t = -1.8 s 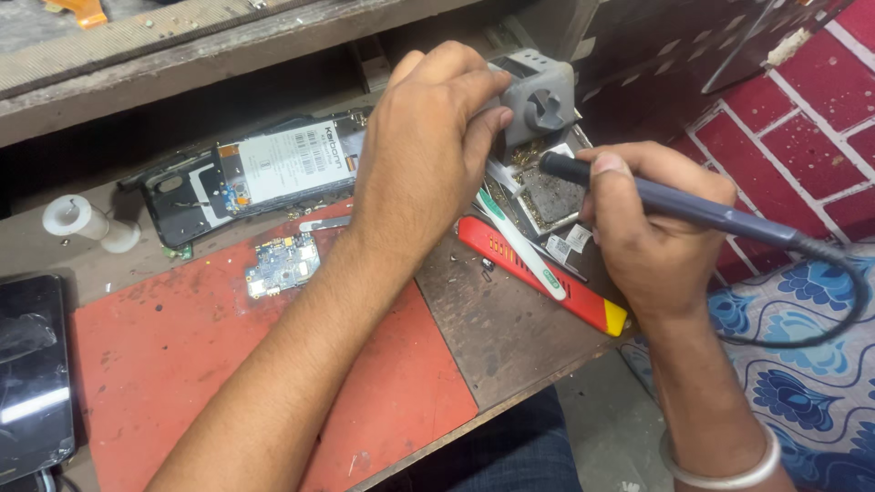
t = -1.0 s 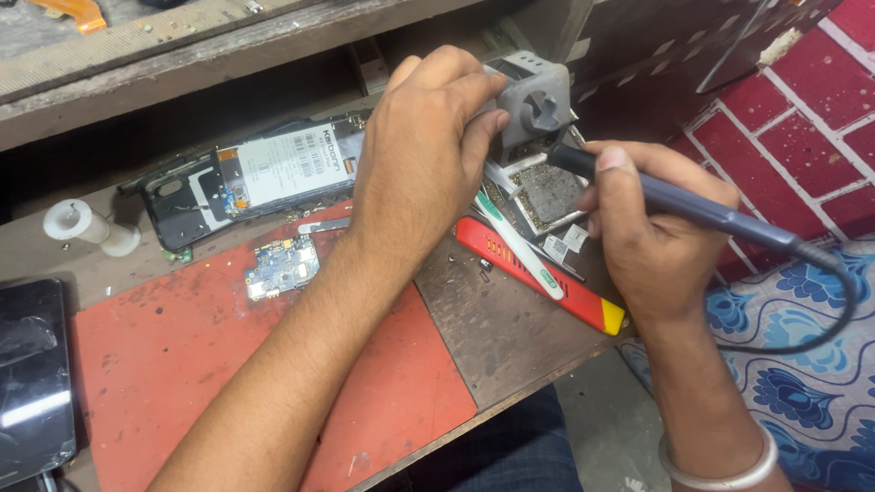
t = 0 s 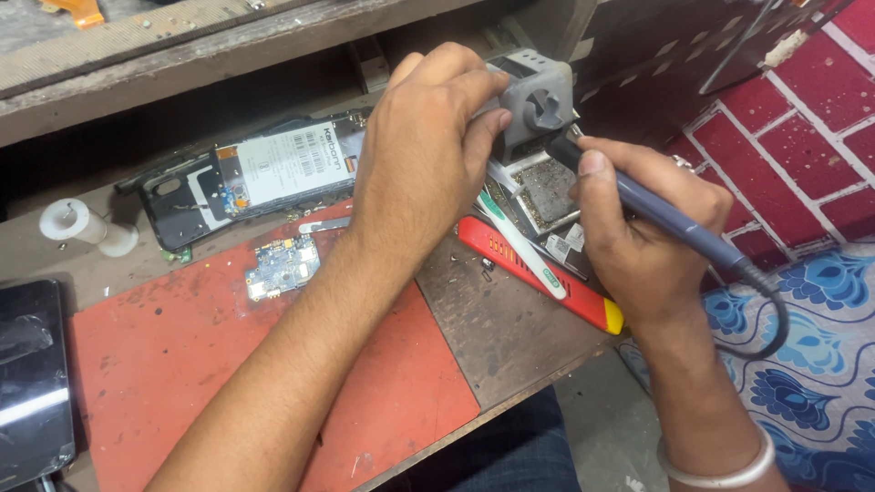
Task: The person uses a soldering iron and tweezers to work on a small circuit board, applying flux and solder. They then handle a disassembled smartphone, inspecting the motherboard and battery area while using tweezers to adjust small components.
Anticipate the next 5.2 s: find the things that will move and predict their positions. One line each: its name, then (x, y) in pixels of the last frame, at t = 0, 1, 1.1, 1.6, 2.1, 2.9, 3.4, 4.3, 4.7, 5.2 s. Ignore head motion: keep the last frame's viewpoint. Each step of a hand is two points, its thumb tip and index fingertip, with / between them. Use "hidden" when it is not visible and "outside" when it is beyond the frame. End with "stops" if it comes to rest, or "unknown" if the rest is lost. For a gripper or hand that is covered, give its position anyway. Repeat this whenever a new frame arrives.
blue-gray soldering iron: (640, 201) (635, 202) (642, 203) (646, 203) (649, 206) (663, 198) (704, 196) (599, 248) (609, 250) (596, 247)
left hand: (503, 115)/(505, 84) (504, 117)/(505, 88) (505, 118)/(507, 87) (505, 120)/(508, 86) (506, 122)/(506, 90) (505, 121)/(507, 90) (499, 124)/(506, 86) (337, 225)/(353, 212) (348, 212)/(362, 191) (174, 230)/(164, 180)
right hand: (595, 151)/(586, 134) (598, 150)/(588, 149) (588, 154)/(573, 147) (599, 172)/(587, 156) (599, 157)/(583, 153) (614, 160)/(589, 158) (742, 167)/(682, 169) (587, 219)/(574, 231) (598, 219)/(587, 230) (586, 219)/(571, 226)

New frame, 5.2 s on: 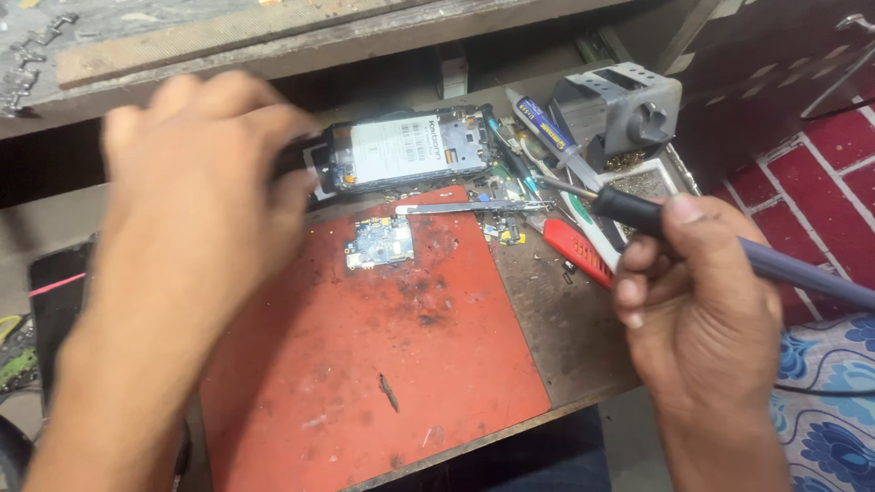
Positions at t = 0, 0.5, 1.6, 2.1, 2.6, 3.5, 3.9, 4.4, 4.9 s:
blue-gray soldering iron: (697, 238) (631, 230) (559, 243) stops
white plastic solder spool: (220, 181) (220, 181) (374, 224) (378, 222) (377, 226) (375, 226) stops
left hand: (304, 182)/(305, 135) (223, 181)/(227, 150) (365, 248)/(352, 178) (375, 254)/(359, 185) (374, 254)/(362, 187) unknown
right hand: (691, 210)/(671, 217) (616, 198)/(597, 207) (549, 220)/(532, 238) (539, 224)/(517, 239) (536, 223)/(518, 240) stops

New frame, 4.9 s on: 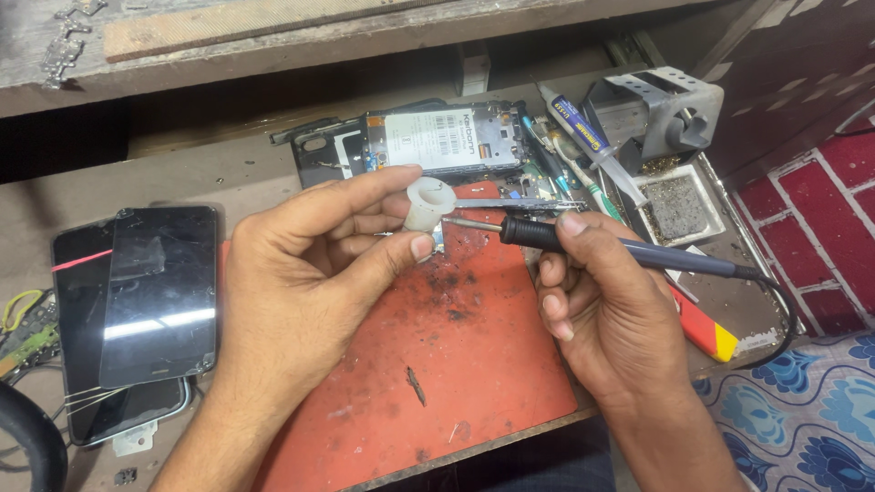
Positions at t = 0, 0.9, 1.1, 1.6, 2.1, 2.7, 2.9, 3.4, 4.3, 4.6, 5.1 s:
blue-gray soldering iron: (597, 243) (601, 245) (604, 245) (662, 230) (777, 216) (765, 224) (762, 225) (729, 222) (637, 235) (613, 245) (606, 245)
white plastic solder spool: (425, 213) (344, 169) (283, 156) (255, 167) stops
metal tweezers: (503, 204) (503, 204) (503, 204) (503, 204) (503, 204) (543, 223) (536, 220) (397, 145) (361, 201) (321, 223) (252, 216)
left hand: (419, 245)/(413, 178) (348, 195)/(333, 124) (285, 166)/(272, 124) (256, 182)/(204, 116) (493, 206)/(517, 197) (497, 224)/(508, 218) (492, 215)/(515, 205) (365, 163)/(363, 155) (368, 235)/(359, 197) (292, 251)/(300, 209) (274, 223)/(269, 186)
right hand: (577, 224)/(559, 239) (584, 224)/(563, 237) (595, 221)/(579, 234) (672, 199)/(649, 216) (802, 182)/(766, 217) (788, 192)/(732, 202) (784, 191)/(733, 201) (741, 191)/(709, 202) (631, 212)/(597, 213) (586, 228)/(540, 200) (577, 225)/(534, 200)

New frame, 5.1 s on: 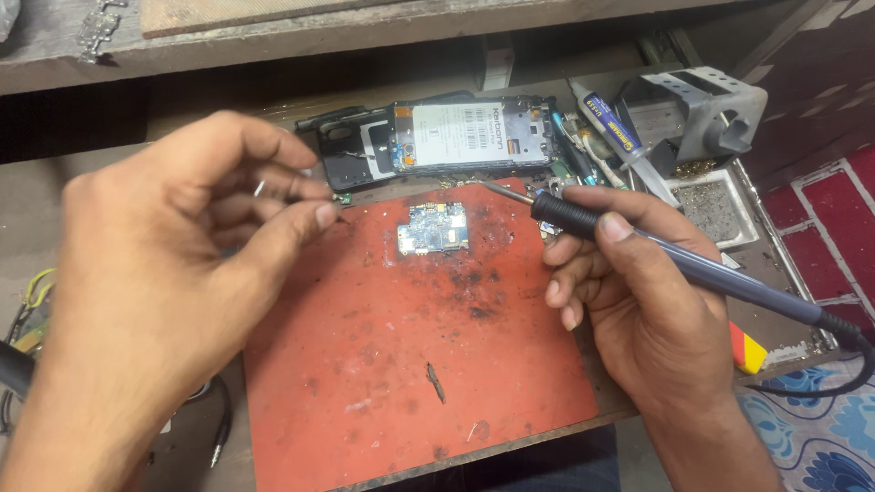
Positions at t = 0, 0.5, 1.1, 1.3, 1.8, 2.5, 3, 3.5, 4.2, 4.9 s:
blue-gray soldering iron: (645, 247) (639, 255) (631, 268) (619, 273) (600, 282) (597, 282) (598, 282) (598, 283) (593, 281) (599, 278)
metal tweezers: (290, 200) (368, 155) (359, 187) (355, 182) (360, 192) stops
left hand: (307, 208)/(305, 170) (376, 219)/(375, 191) (398, 216)/(406, 212) (396, 210)/(402, 207) (401, 218)/(403, 206) stops
right hand: (616, 226)/(570, 198) (552, 242)/(542, 220) (535, 257)/(535, 234) (526, 265)/(526, 237) (506, 280)/(501, 246) stops

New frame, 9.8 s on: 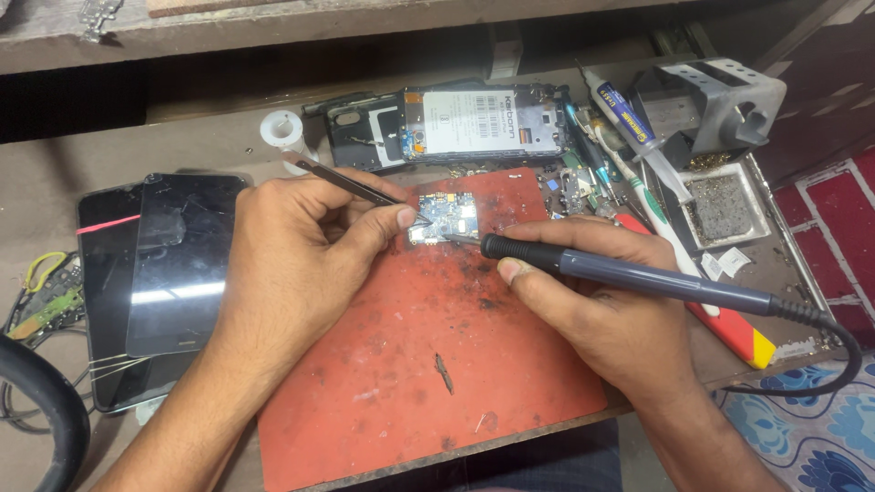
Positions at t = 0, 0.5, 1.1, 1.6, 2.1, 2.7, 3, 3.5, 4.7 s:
blue-gray soldering iron: (604, 272) (662, 250) outside outside outside (700, 192) (651, 193) (652, 197) (632, 220)
metal tweezers: (358, 187) (360, 170) (617, 207) (536, 186) stops
flux syringe with blue label: (634, 130) (634, 130) (634, 130) (677, 170) (697, 68) (362, 79) (341, 153) (348, 166) (383, 152)
left hand: (404, 213)/(406, 200) (401, 198)/(404, 193) (533, 199)/(557, 196) (664, 134)/(676, 137) (656, 84)/(714, 41) (378, 108)/(327, 32) (356, 171)/(218, 55) (375, 212)/(268, 77) (407, 185)/(310, 51)
right hand: (511, 271)/(508, 239) (573, 235)/(569, 198) outside/(874, 168) outside outside (658, 177)/(640, 150) (598, 177)/(588, 153) (588, 186)/(577, 162) (540, 218)/(536, 193)

